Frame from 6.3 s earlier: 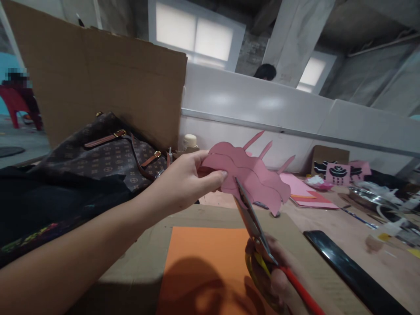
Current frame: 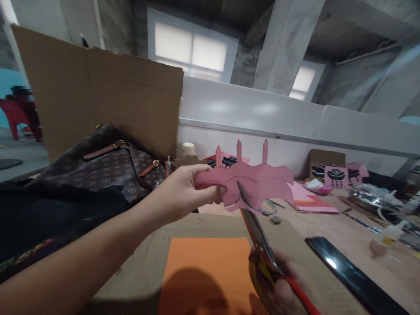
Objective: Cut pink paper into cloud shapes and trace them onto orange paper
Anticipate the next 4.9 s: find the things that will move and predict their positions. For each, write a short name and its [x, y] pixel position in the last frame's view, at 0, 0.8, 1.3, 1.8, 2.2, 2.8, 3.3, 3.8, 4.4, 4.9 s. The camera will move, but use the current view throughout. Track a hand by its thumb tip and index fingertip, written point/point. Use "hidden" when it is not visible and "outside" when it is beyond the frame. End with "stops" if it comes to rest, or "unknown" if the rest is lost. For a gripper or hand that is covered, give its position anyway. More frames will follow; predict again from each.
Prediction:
pink cloud-shaped paper cutout: [246, 184] [246, 183] [246, 184] [232, 154] [246, 161] [248, 201] [240, 209] [238, 205] [238, 200] [236, 205]
red and yellow scissors: [269, 258] [269, 257] [269, 258] [265, 229] [264, 233] stops
left hand: [229, 194]/[226, 189] [228, 195]/[227, 189] [228, 194]/[226, 189] [214, 160]/[218, 168] [227, 172]/[234, 179] [228, 177]/[231, 159] [242, 192]/[243, 192] [239, 190]/[234, 190] [237, 191]/[224, 190] [236, 198]/[233, 201]
right hand: [267, 279]/[246, 268] [267, 279]/[247, 267] [264, 278]/[246, 267] [257, 238]/[252, 222] [261, 215]/[252, 202] [258, 194]/[268, 208] [262, 203]/[259, 214] [255, 197]/[252, 207] [259, 194]/[259, 202] [277, 201]/[256, 192]

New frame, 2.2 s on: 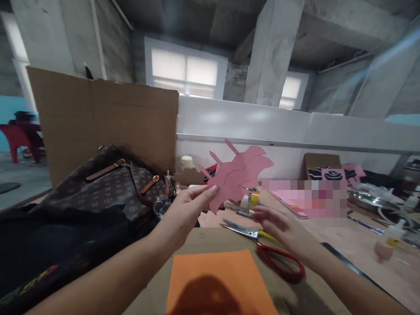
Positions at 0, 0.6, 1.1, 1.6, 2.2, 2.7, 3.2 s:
pink cloud-shaped paper cutout: [238, 174] [240, 212] [234, 221] [232, 217] [232, 212] [230, 218] [244, 184]
left hand: [221, 186]/[228, 191] [219, 192]/[223, 173] [234, 205]/[236, 204] [232, 203]/[229, 203] [230, 203]/[218, 204] [229, 211]/[227, 213] [234, 207]/[233, 188]
right hand: [258, 224]/[250, 211] [250, 205]/[260, 217] [253, 214]/[252, 224] [246, 208]/[246, 217] [250, 205]/[251, 213] [262, 212]/[247, 203] [257, 182]/[266, 212]

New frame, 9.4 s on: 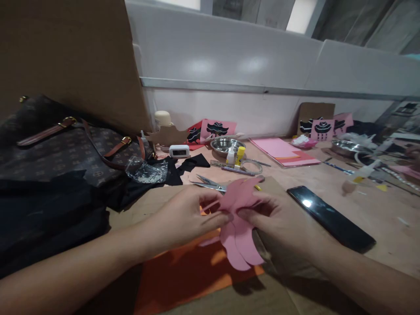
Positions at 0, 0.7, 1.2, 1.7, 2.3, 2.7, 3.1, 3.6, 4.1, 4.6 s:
pink cloud-shaped paper cutout: [239, 220] [230, 209] [225, 199] [181, 171] [188, 185] [182, 181] stops
small pink paper scrap: hidden hidden [247, 204] [233, 206] hidden hidden hidden [196, 222] [198, 224] [204, 222]
left hand: [230, 214]/[228, 218] [229, 204]/[228, 212] [222, 195]/[221, 201] [181, 169]/[178, 154] [188, 192]/[186, 187] [205, 205]/[199, 187] [204, 281]/[203, 239] [211, 282]/[211, 246] [200, 262]/[207, 254] [197, 246]/[204, 229]
right hand: [235, 209]/[235, 214] [244, 198]/[245, 203] [245, 196]/[249, 203] [230, 209]/[232, 216] [245, 189]/[245, 194] [248, 183]/[248, 186] [245, 185]/[245, 189] [199, 221]/[198, 225] [206, 202]/[207, 209] [212, 221]/[208, 201]

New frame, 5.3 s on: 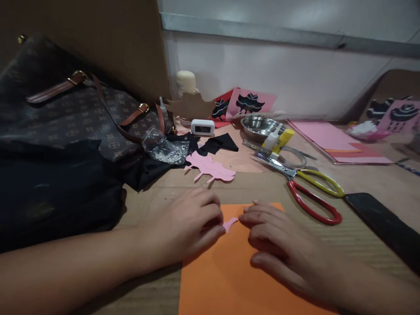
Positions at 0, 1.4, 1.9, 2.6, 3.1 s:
small pink paper scrap: [229, 225] [229, 225] [224, 229] [234, 228] [237, 230]
left hand: [225, 226]/[221, 227] [225, 225]/[224, 229] [221, 222]/[231, 226] [230, 239]/[232, 245] [230, 243]/[235, 248]
right hand: [254, 257]/[252, 250] [257, 264]/[233, 227] [257, 266]/[232, 241] [258, 264]/[237, 252] [259, 263]/[237, 240]

